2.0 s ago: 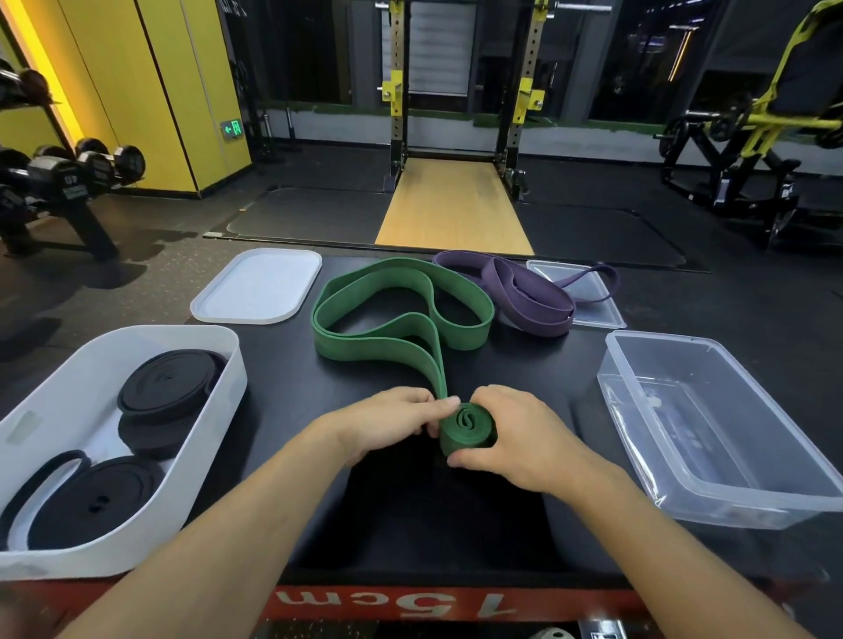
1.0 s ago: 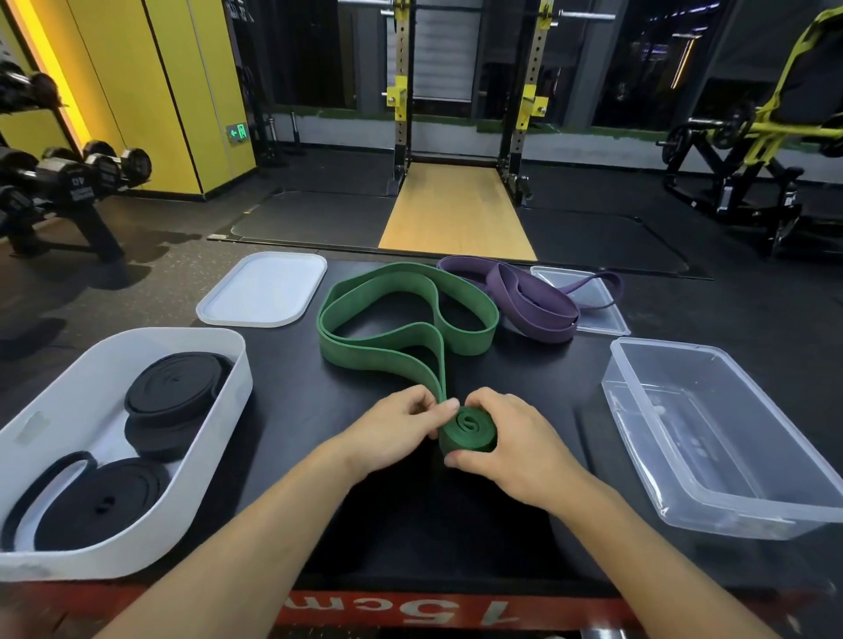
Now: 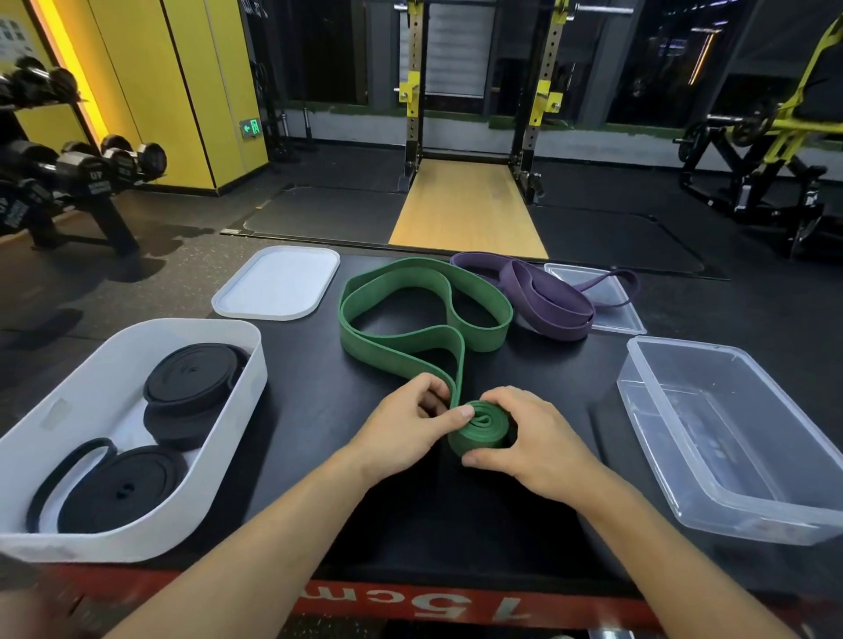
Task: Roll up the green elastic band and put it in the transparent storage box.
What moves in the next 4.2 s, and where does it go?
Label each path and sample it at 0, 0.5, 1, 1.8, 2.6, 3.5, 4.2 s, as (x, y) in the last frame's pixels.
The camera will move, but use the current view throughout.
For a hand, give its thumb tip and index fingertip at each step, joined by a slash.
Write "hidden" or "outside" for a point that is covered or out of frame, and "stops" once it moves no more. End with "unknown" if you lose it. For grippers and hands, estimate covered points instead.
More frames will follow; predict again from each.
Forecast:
left hand: (471, 405)/(452, 401) (467, 405)/(446, 406) (464, 400)/(446, 411) (449, 399)/(430, 421) (452, 407)/(428, 443) (453, 407)/(422, 429) (441, 389)/(419, 421)
right hand: (458, 461)/(474, 415) (463, 467)/(476, 399) (459, 460)/(468, 409) (430, 451)/(465, 407) (423, 463)/(476, 408) (452, 464)/(475, 388) (451, 455)/(473, 398)

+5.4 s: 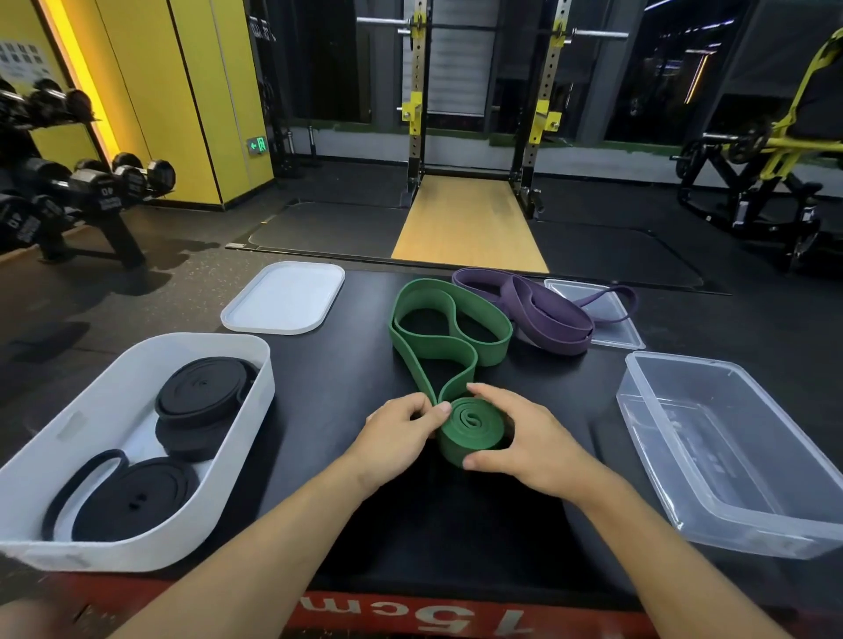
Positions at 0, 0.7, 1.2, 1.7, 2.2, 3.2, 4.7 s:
green elastic band: (450, 353) (446, 353) (449, 357) (446, 357) (446, 361) (441, 359) (446, 415)
left hand: (448, 402)/(426, 435) (447, 409)/(419, 427) (443, 404)/(418, 431) (437, 405)/(415, 427) (435, 402)/(414, 428) (378, 355)/(379, 353) (373, 325)/(382, 321)
right hand: (462, 468)/(463, 388) (424, 439)/(479, 418) (456, 468)/(461, 371) (418, 443)/(476, 414) (454, 466)/(453, 384) (425, 449)/(472, 409) (426, 447)/(470, 406)

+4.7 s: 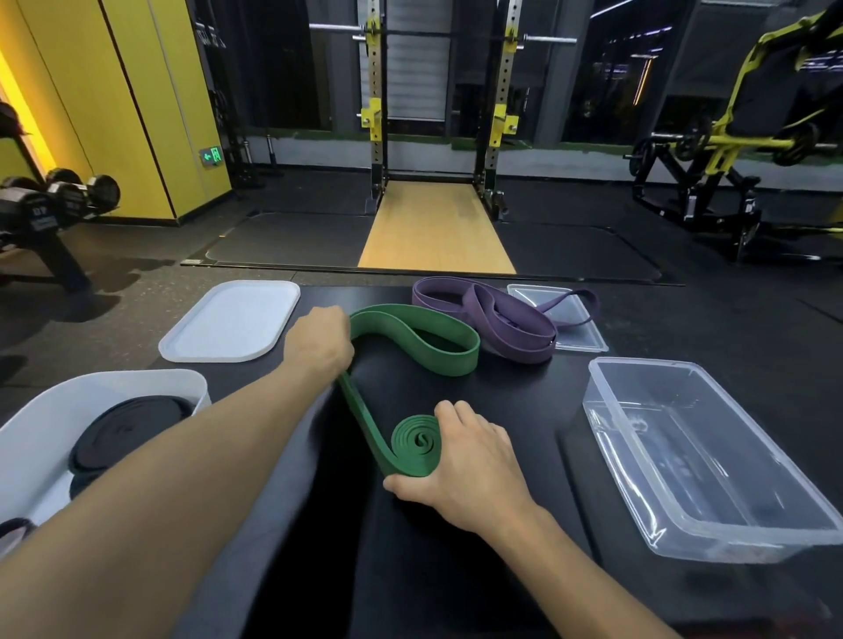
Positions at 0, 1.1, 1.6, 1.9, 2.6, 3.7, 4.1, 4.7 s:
green elastic band: (408, 440) (412, 434) (389, 432) (404, 428) (404, 437) (405, 437) (411, 435) (415, 435)
left hand: (327, 347)/(337, 341) (386, 417)/(357, 452) (388, 421)/(362, 453) (386, 418)/(357, 454) (382, 423)/(360, 456) (386, 431)/(354, 468) (386, 429)/(355, 468) (393, 437)/(372, 482)
right hand: (384, 481)/(432, 429) (418, 502)/(409, 415) (352, 479)/(413, 421) (381, 478)/(427, 416) (366, 496)/(430, 402) (370, 503)/(436, 416) (384, 499)/(433, 434) (399, 511)/(431, 403)

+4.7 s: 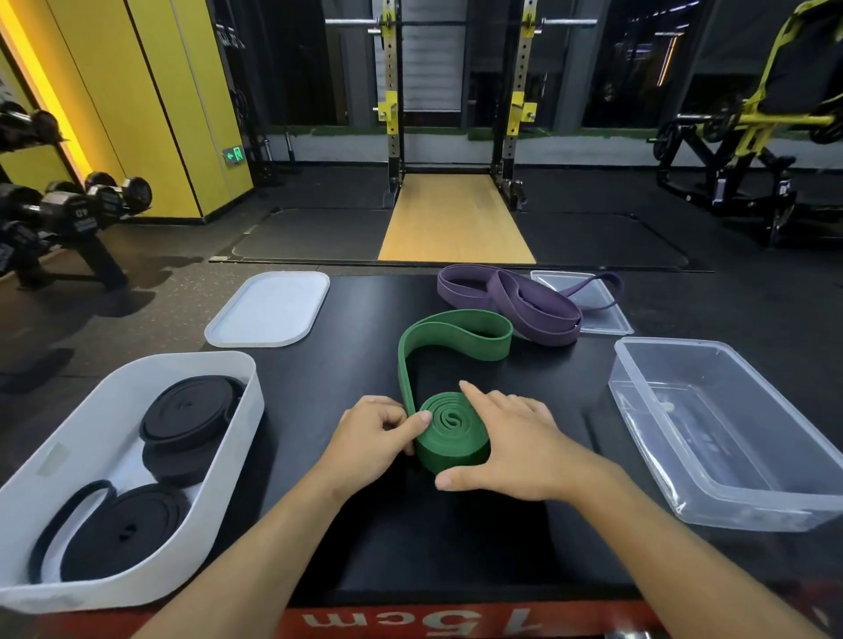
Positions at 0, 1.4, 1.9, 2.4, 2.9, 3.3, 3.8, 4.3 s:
left hand: (427, 412)/(409, 453) (424, 410)/(401, 456) (428, 407)/(387, 443) (423, 410)/(386, 447) (420, 401)/(387, 439) (422, 407)/(381, 443) (423, 405)/(395, 436) (427, 409)/(401, 417)
right hand: (437, 477)/(462, 381) (404, 462)/(474, 411) (453, 477)/(447, 386) (401, 454)/(475, 411) (438, 467)/(449, 388) (430, 471)/(462, 378) (414, 462)/(469, 412) (430, 478)/(464, 377)

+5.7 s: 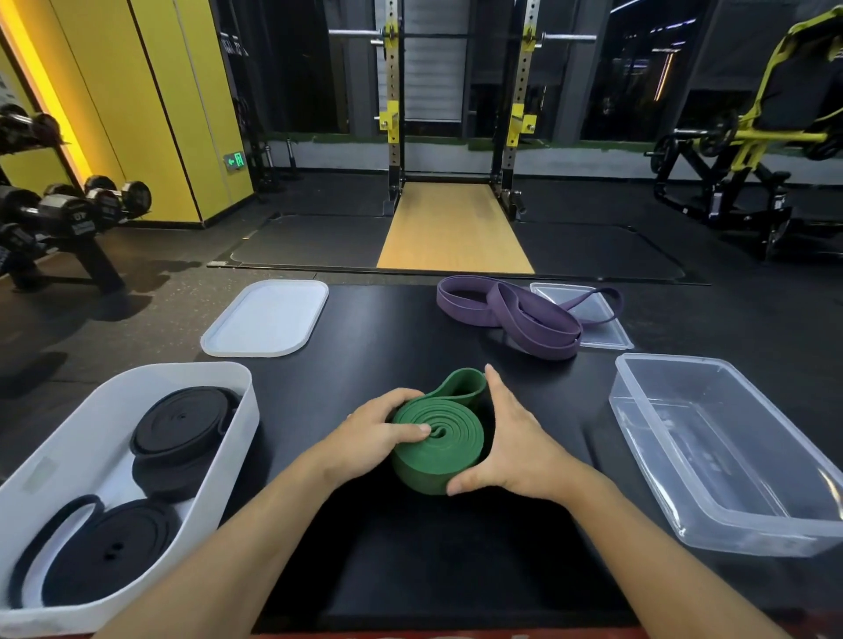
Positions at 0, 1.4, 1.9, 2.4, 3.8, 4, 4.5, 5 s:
green elastic band: (440, 436) (443, 442) (444, 436) (444, 458) (462, 451) (535, 423) (755, 403) (695, 400)
left hand: (431, 431)/(435, 406) (425, 418)/(457, 400) (424, 416)/(439, 376) (447, 488)/(447, 409) (465, 434)/(462, 397) (477, 408)/(487, 409) (669, 409)/(635, 427) (681, 439)/(642, 440)
right hand: (443, 490)/(486, 362) (488, 432)/(482, 424) (406, 489)/(471, 431) (457, 513)/(458, 412) (448, 508)/(480, 432) (522, 483)/(550, 406) (727, 441)/(768, 402) (667, 439)/(724, 404)

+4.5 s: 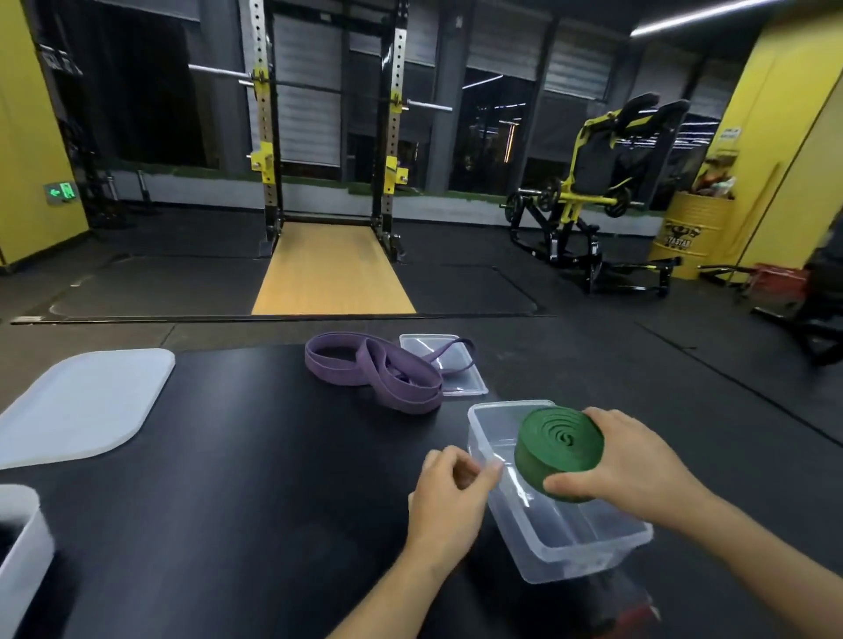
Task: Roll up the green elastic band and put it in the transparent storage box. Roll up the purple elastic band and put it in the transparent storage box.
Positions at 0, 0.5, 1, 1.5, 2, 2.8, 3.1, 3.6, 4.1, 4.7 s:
green elastic band: (560, 448) (525, 445) (520, 453) (527, 452) (529, 451) (530, 448) (523, 448) stops
purple elastic band: (387, 370) (387, 370) (387, 370) (387, 370) (387, 370) (387, 370) (387, 370) (387, 370) (369, 369) (320, 502)
left hand: (501, 463)/(479, 481) (515, 486)/(486, 492) (510, 490)/(489, 496) (511, 489)/(491, 497) (517, 488)/(493, 497) (510, 466)/(489, 489) (426, 433)/(411, 454) (251, 451)/(249, 475) (249, 433)/(257, 448) (229, 496)/(251, 472)
right hand: (544, 486)/(572, 442) (508, 485)/(549, 442) (512, 497)/(542, 446) (527, 498)/(535, 440) (530, 494)/(525, 433) (528, 481)/(525, 433) (500, 424)/(505, 420) (362, 421)/(370, 381) (331, 440)/(323, 424) (301, 449)/(294, 444)

